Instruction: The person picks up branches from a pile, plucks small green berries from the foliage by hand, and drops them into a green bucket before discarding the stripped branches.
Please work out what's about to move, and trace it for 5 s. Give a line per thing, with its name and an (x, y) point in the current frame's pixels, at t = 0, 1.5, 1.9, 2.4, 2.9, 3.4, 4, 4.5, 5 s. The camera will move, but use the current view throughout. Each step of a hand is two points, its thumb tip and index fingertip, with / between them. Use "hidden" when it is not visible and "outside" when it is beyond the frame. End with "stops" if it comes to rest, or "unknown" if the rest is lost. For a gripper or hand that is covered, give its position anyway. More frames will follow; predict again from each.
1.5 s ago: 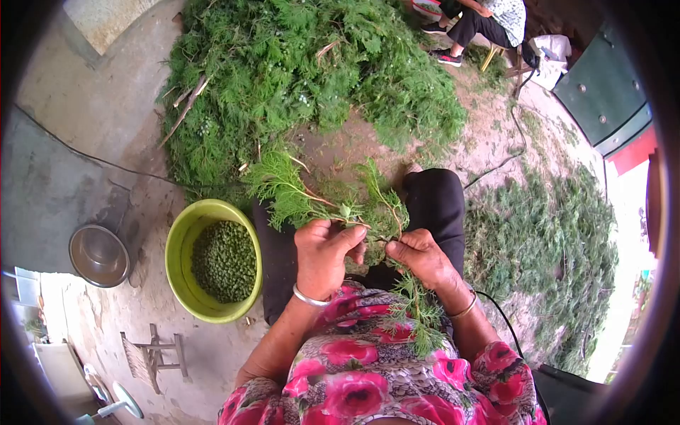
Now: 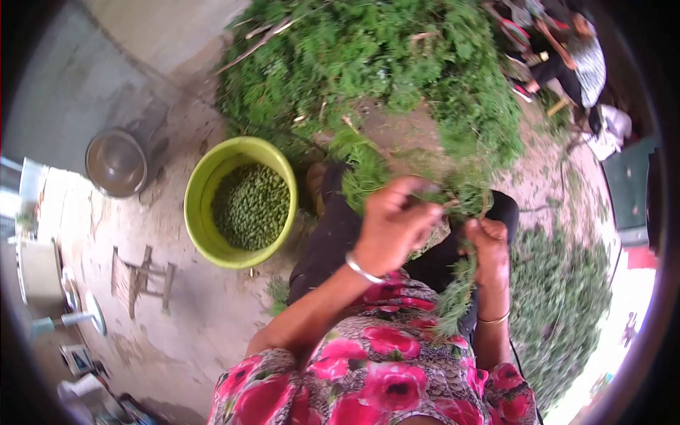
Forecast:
forked green cypress branch: (436, 202) (324, 140) (329, 184) (477, 180) (542, 215) hidden hidden hidden hidden
left hand: (434, 210)/(434, 194) (217, 245)/(232, 239) (226, 223)/(218, 221) (294, 214)/(292, 213) (370, 187)/(369, 182) (388, 179)/(388, 176) (423, 148)/(421, 149) (464, 143)/(457, 131) (481, 139)/(487, 115)
right hand: (468, 221)/(462, 230) (344, 160)/(351, 161) (360, 178)/(364, 192) (511, 189)/(510, 201) (565, 264)/(560, 257) (567, 262)/(554, 252) (486, 132)/(481, 135) (513, 148)/(507, 148) (492, 144)/(486, 146)

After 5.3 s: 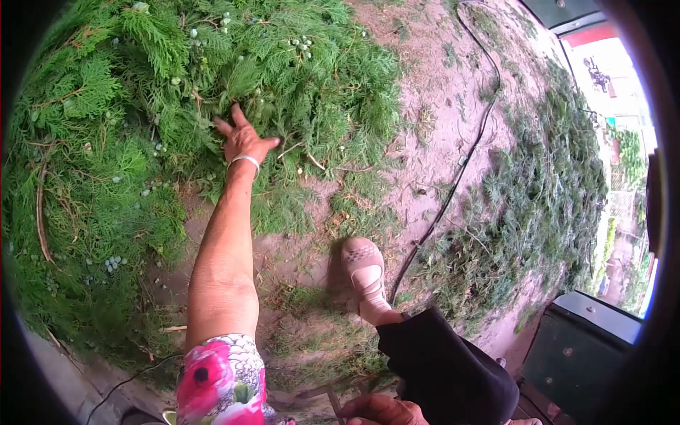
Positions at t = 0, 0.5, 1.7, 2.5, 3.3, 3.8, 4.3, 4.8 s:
bunch of leafy cypress branches: (274, 127) (259, 148) (266, 272) hidden hidden hidden hidden hidden
bunch of cypress branches with berries: (285, 66) (285, 66) (273, 85) (217, 308) (228, 318) stops
left hand: (272, 137)/(229, 105) (219, 222)/(210, 207) (269, 130)/(260, 125) (209, 361)/(189, 338) (209, 334)/(194, 329) outside outside unknown
right hand: (339, 402)/(330, 400) outside (343, 424)/(331, 422) outside outside outside outside outside

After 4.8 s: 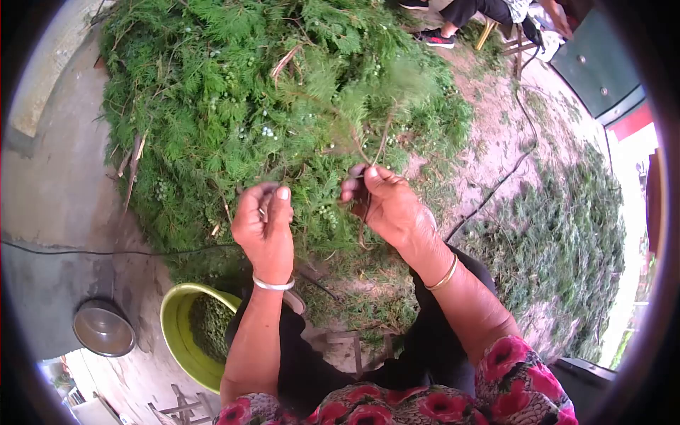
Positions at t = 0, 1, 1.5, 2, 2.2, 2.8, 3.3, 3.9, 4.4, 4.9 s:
cypress branch with green berries: hidden hidden hidden (332, 218) (332, 218) (332, 218) (339, 218) (284, 179) (336, 189) (339, 179)
left hand: (279, 192)/(278, 186) (377, 188)/(377, 182) (333, 184)/(328, 177) (320, 238)/(313, 234) (329, 253)/(319, 238) (342, 248)/(331, 238) (334, 239)/(329, 240) (294, 193)/(290, 178) (341, 206)/(343, 192) (297, 203)/(288, 182)
right hand: (366, 169)/(352, 173) (388, 262)/(382, 259) (392, 264)/(382, 251) (381, 263)/(372, 249) (381, 266)/(374, 252) (388, 265)/(379, 246) (383, 268)/(379, 256) (349, 208)/(352, 198) (351, 180)/(342, 179) (349, 172)/(356, 172)

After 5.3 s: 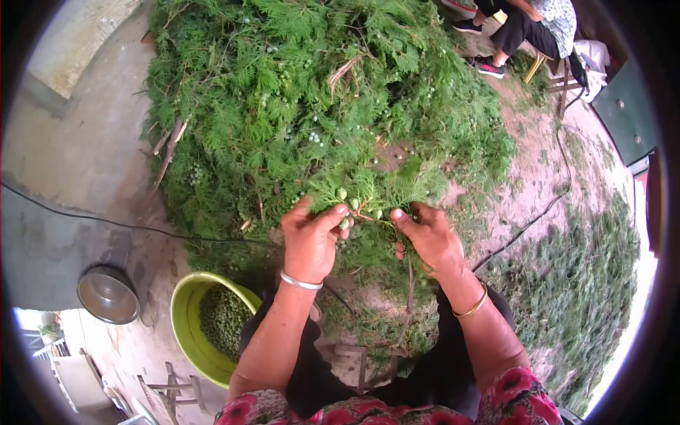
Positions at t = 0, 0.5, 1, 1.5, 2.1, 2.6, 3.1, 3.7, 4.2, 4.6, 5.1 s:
cypress branch with green berries: (380, 215) (389, 211) (396, 197) (385, 206) (400, 193) (401, 192) (404, 191) (392, 206) (389, 208) (401, 208) (389, 219)
handful of green berries: hidden hidden hidden hidden (323, 214) (348, 216) hidden hidden hidden (298, 213) hidden
left hand: (343, 208)/(337, 198) (344, 220)/(344, 198) (323, 208)/(319, 201) (356, 212)/(356, 209) (313, 199)/(322, 200) (347, 214)/(355, 207) (340, 207)/(346, 204) (353, 212)/(351, 210) (346, 214)/(344, 209) (293, 187)/(300, 188) (345, 221)/(344, 217)
right hand: (392, 214)/(399, 222) (405, 201)/(407, 210) (426, 185)/(428, 203) (412, 196)/(414, 209) (438, 179)/(441, 198) (431, 185)/(433, 201) (433, 186)/(435, 201) (419, 192)/(425, 208) (416, 193)/(422, 210) (420, 192)/(427, 206) (408, 201)/(410, 212)

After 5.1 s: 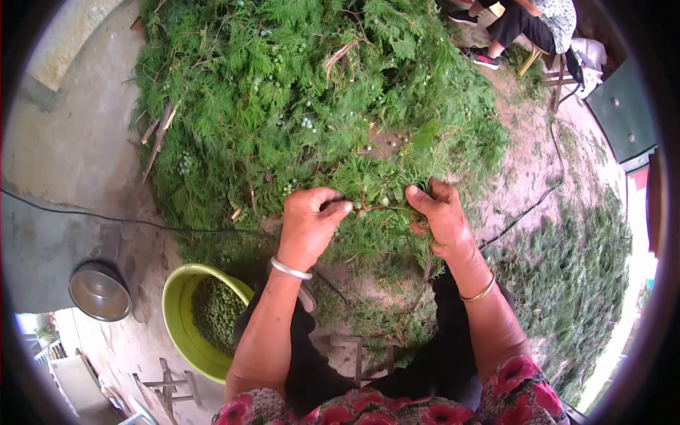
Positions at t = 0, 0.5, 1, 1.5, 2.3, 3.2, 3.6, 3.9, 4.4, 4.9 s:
cypress branch with green berries: (389, 205) (397, 199) (395, 203) (399, 198) (397, 195) (403, 210) (411, 175) (400, 191) (400, 197) (400, 201)
handful of green berries: hidden hidden hidden hidden hidden (366, 242) (364, 232) (349, 233) (330, 216) (311, 200)
left hand: (345, 207)/(343, 203) (313, 182)/(317, 188) (366, 212)/(359, 201) (332, 186)/(334, 190) (366, 196)/(359, 185) (379, 227)/(381, 231) (353, 210)/(382, 217) (344, 208)/(359, 217) (380, 222)/(376, 211) (304, 175)/(318, 176)
right hand: (410, 187)/(412, 198) (417, 181)/(414, 193) (412, 185)/(412, 198) (416, 182)/(419, 194) (417, 188)/(419, 198) (422, 180)/(427, 194) (442, 168)/(442, 178) (425, 175)/(430, 187) (399, 201)/(409, 200) (413, 196)/(415, 197)

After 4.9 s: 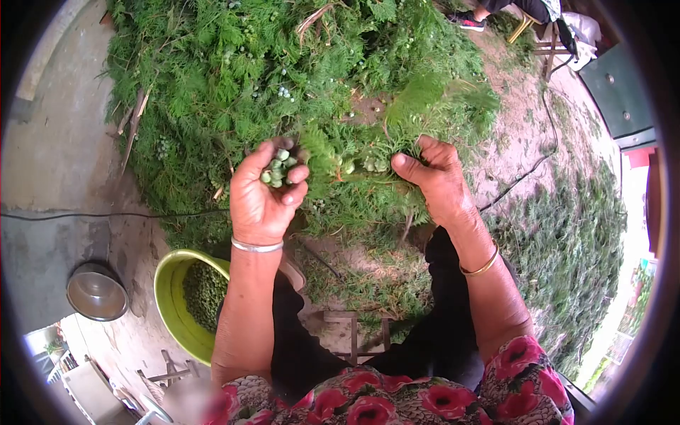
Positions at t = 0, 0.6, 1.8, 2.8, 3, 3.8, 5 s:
cypress branch with green berries: (380, 165) (375, 182) (377, 173) (380, 179) (380, 177) (390, 181) (402, 166)
handful of green berries: (278, 169) hidden hidden hidden (314, 215) (309, 207) (270, 185)
left hand: (268, 142)/(284, 142) (345, 197)/(338, 203) (322, 177)/(318, 166) (341, 203)/(342, 204) (337, 198)/(338, 193) (315, 177)/(326, 181) (264, 165)/(272, 164)
right hand: (395, 158)/(398, 160) (380, 183)/(404, 178) (388, 168)/(405, 171) (388, 175)/(408, 172) (388, 173)/(412, 172) (410, 173)/(425, 161) (429, 156)/(452, 142)

